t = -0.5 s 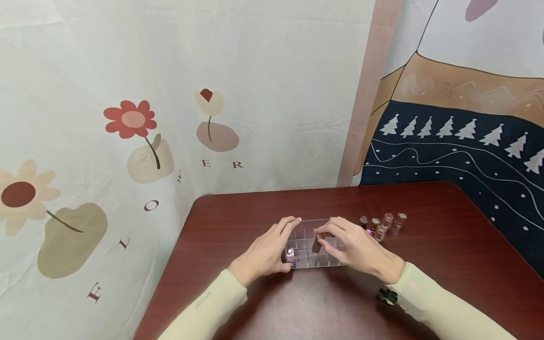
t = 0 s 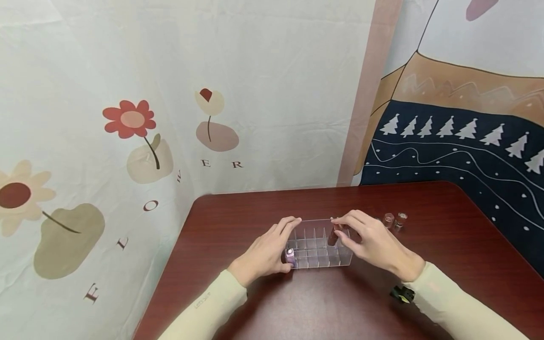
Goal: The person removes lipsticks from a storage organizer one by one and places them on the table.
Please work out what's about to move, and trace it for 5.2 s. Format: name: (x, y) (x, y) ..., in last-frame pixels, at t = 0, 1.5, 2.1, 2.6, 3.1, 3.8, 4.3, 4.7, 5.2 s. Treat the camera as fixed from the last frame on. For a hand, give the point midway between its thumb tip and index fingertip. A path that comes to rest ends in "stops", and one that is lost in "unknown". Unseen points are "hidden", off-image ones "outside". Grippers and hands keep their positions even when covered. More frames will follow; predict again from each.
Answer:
brown lipstick with gold top: (334, 235) (388, 215) (397, 221) (393, 230) stops
right hand: (327, 229) (387, 208) (394, 216) (390, 224) (387, 229) (386, 228) (376, 226) (353, 226) (322, 232)

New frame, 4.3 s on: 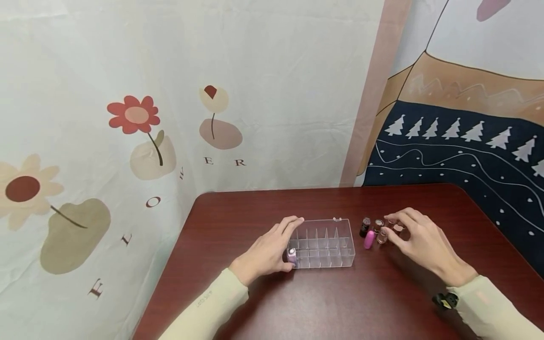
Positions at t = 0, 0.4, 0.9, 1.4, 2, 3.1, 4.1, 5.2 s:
pink and blue gradient lipstick: (292, 256) (292, 256) (292, 256) (292, 256) (292, 256) (293, 256) (295, 251) (318, 234)
right hand: (379, 227) (356, 227) (324, 232) (304, 244) (289, 253) (285, 256) (290, 249) (312, 232)

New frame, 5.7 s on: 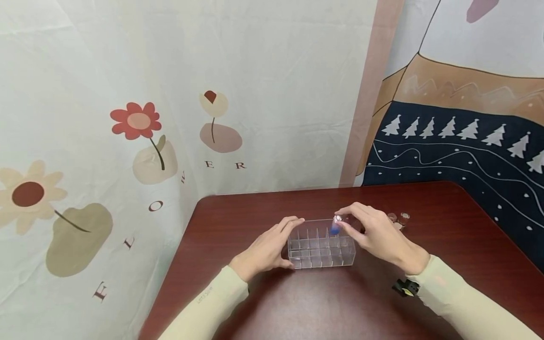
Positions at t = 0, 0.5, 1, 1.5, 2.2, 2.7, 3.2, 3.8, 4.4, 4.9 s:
pink and blue gradient lipstick: (336, 226) (356, 220) (377, 217) (398, 216) (413, 219) (410, 224) (408, 228) stops
right hand: (331, 223) (352, 220) (375, 215) (396, 213) (409, 215) (409, 221) (405, 225) stops

